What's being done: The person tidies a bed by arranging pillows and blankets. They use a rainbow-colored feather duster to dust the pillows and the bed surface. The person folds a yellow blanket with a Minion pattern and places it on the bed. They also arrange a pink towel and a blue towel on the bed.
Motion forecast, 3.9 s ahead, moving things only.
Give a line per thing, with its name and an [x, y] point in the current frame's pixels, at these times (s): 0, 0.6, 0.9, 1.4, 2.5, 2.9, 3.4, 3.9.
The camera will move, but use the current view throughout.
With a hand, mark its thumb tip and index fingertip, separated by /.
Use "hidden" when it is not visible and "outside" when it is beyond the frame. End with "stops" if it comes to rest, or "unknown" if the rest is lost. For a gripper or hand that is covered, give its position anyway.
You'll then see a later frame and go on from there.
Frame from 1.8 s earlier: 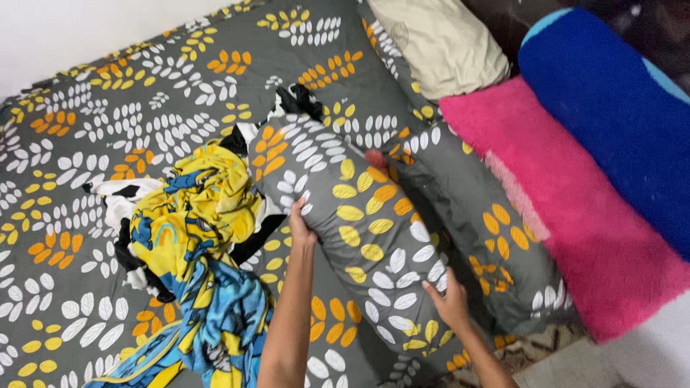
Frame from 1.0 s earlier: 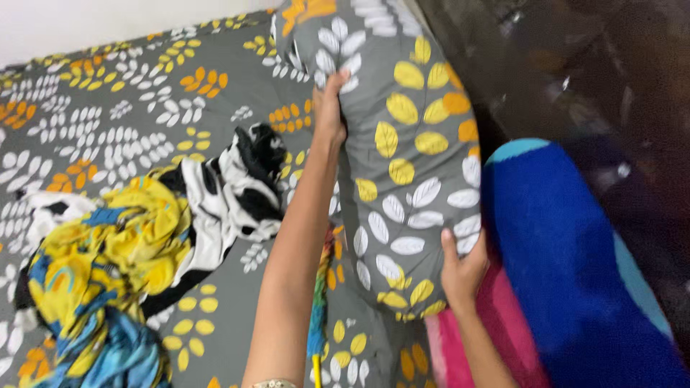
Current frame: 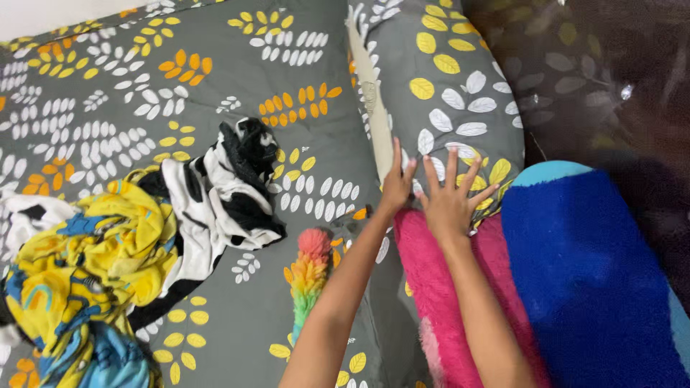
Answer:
rainbow feather duster: [306, 296] [306, 296] [306, 296] [260, 336] [245, 380] [281, 385] outside outside
yellow and blue Minion blanket: [88, 280] [88, 280] [88, 280] [88, 280] [114, 301] [129, 264] stops
left hand: [416, 159]/[394, 135] [321, 289]/[305, 274] [288, 353]/[270, 339] outside [98, 346]/[109, 328] [161, 362]/[158, 345] outside outside
right hand: [420, 191]/[427, 155] [338, 316]/[341, 291] [330, 377]/[346, 347] outside/[312, 378] outside outside outside outside

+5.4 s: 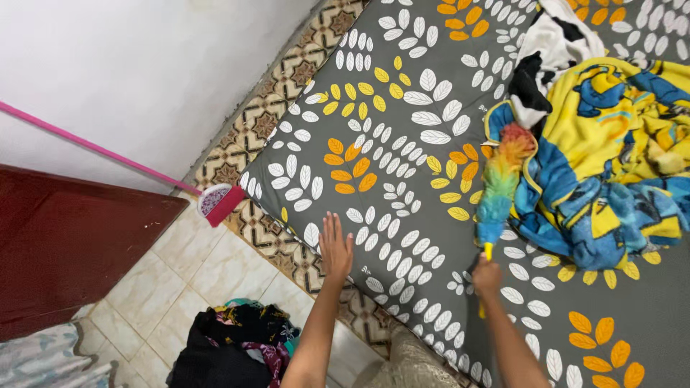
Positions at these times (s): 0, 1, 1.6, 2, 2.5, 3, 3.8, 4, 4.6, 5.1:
rainbow feather duster: [499, 194] [307, 172] [294, 109] [341, 109] [434, 130] [396, 185] outside outside outside outside
yellow and blue Minion blanket: [598, 162] [598, 162] [598, 162] [598, 162] [598, 162] [598, 162] [598, 162] [577, 141] [586, 170] [531, 200]
left hand: [350, 235]/[335, 214] [316, 158]/[302, 137] [315, 154]/[301, 133] [313, 153]/[300, 133] [313, 158]/[302, 137] [385, 188]/[384, 157] [531, 239]/[574, 211] [523, 213]/[556, 196] [499, 249]/[521, 238] [463, 221]/[434, 203]
right hand: [480, 247]/[478, 264] [371, 210]/[371, 207] [356, 167]/[355, 159] [369, 192]/[372, 192] [398, 210]/[396, 223] [409, 278]/[417, 258] [642, 372]/[667, 379] [647, 373]/outside [534, 262]/[518, 252] [445, 293]/[425, 283]

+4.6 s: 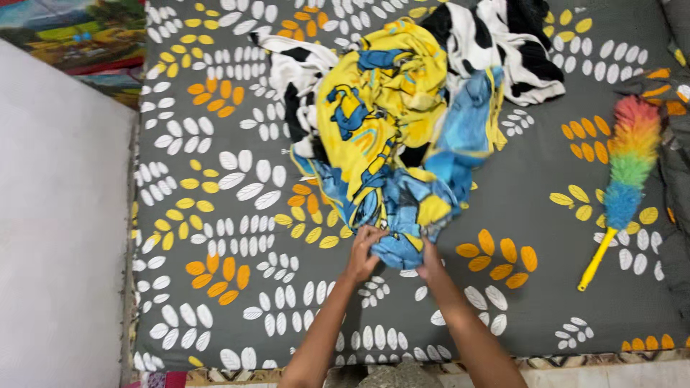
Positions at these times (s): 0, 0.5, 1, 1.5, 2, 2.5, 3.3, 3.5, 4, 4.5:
yellow and blue Minion blanket: [394, 140] [375, 192] [369, 199] [347, 197] [350, 213] [367, 250] [360, 238] [361, 231] [367, 243] [354, 240]
left hand: [376, 252]/[383, 232] [348, 243]/[324, 242] [307, 243]/[316, 252] [276, 272]/[251, 266] [304, 300]/[296, 283] [305, 361]/[305, 355] [338, 306]/[330, 285] [326, 300]/[328, 287] [310, 292]/[306, 283] [302, 296]/[304, 290]
right hand: [420, 229]/[409, 227] [372, 314]/[355, 318] [395, 309]/[403, 285] [367, 296]/[384, 284] [376, 326]/[387, 304] outside/[417, 371] [405, 321]/[412, 297] [396, 333]/[410, 300] [425, 357]/[440, 343] [366, 224]/[360, 221]

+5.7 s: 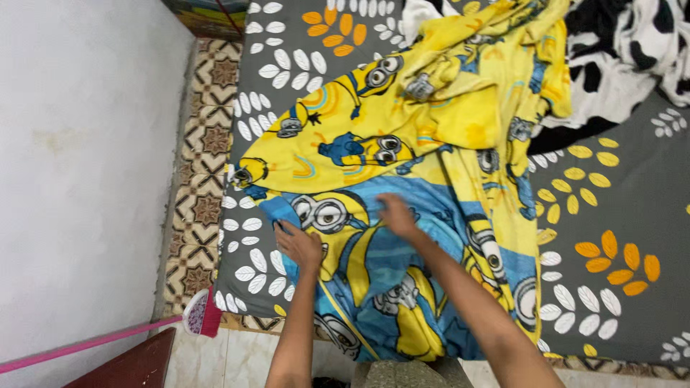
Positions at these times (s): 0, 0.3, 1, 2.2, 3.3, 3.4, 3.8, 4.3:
yellow and blue Minion blanket: [420, 178] [418, 192] [401, 184] [412, 201] [426, 175] [421, 174] [414, 184] [421, 249]
left hand: [315, 231]/[283, 221] [384, 247]/[362, 221] [478, 264]/[460, 231] [397, 265]/[366, 255] [340, 244]/[308, 242] [335, 251]/[302, 263] [348, 260]/[330, 255] [321, 214]/[300, 206]
right hand: [381, 213]/[377, 197] [505, 247]/[523, 238] [459, 306]/[462, 285] [478, 293]/[471, 278] [412, 162]/[390, 142] [407, 156]/[384, 140] [412, 183]/[407, 171] [432, 305]/[436, 283]

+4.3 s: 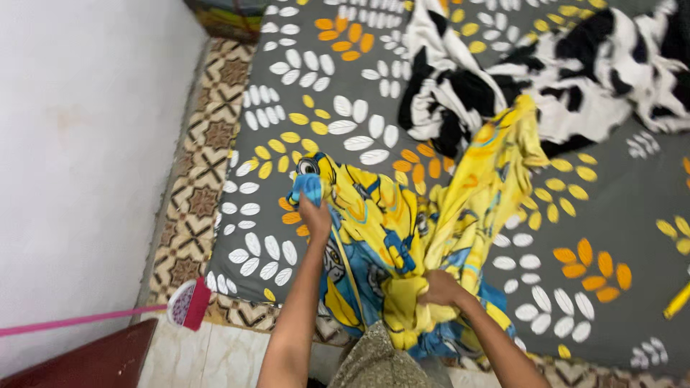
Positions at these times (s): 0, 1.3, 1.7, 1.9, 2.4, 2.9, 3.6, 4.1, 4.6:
yellow and blue Minion blanket: [415, 242] [440, 329] [469, 321] [456, 282] [440, 268] [420, 265] [555, 291] [643, 301] [559, 278]
left hand: [324, 200]/[305, 189] [359, 266]/[351, 260] [372, 212]/[346, 204] [380, 195]/[337, 187] [441, 285]/[443, 276] [426, 255]/[430, 248] [597, 180]/[593, 168] outside [620, 245]/[604, 220]
right hand: [420, 298]/[425, 279] outside [584, 371]/[565, 355] [566, 339]/[554, 327] [523, 304]/[514, 300] [485, 304]/[473, 300] outside outside outside

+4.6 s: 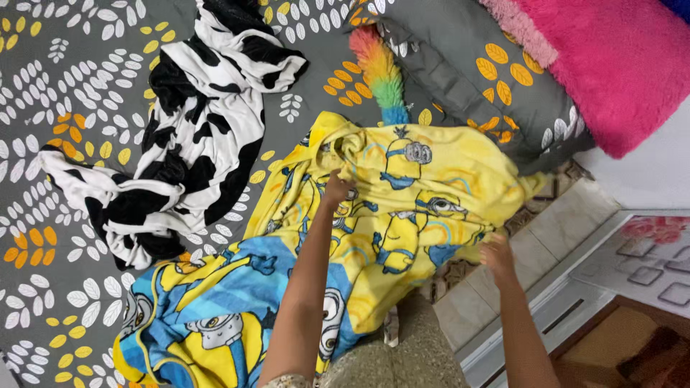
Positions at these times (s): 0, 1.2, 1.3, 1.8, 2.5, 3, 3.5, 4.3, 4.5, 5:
rainbow feather duster: [385, 88] [398, 104] [396, 98] [358, 62] stops
yellow and blue Minion blanket: [340, 248] [317, 249] [316, 248] [324, 236] [344, 212] [327, 233] [326, 230] [317, 237] [298, 222] [269, 212]
left hand: [355, 180]/[338, 168] [354, 178]/[359, 176] [356, 176]/[357, 171] [359, 141]/[361, 140] [391, 66]/[389, 61] [374, 134]/[370, 125] [278, 193]/[273, 185] [266, 248]/[261, 247] [236, 239]/[233, 240] [185, 215]/[156, 205]
right hand: [479, 241]/[485, 232] [409, 176]/[417, 170] [423, 165]/[430, 161] [406, 211]/[411, 183] [476, 156]/[485, 147] [453, 190]/[457, 165] [342, 185]/[335, 177] [296, 188]/[297, 183] [268, 139]/[267, 139] [249, 126]/[240, 112]

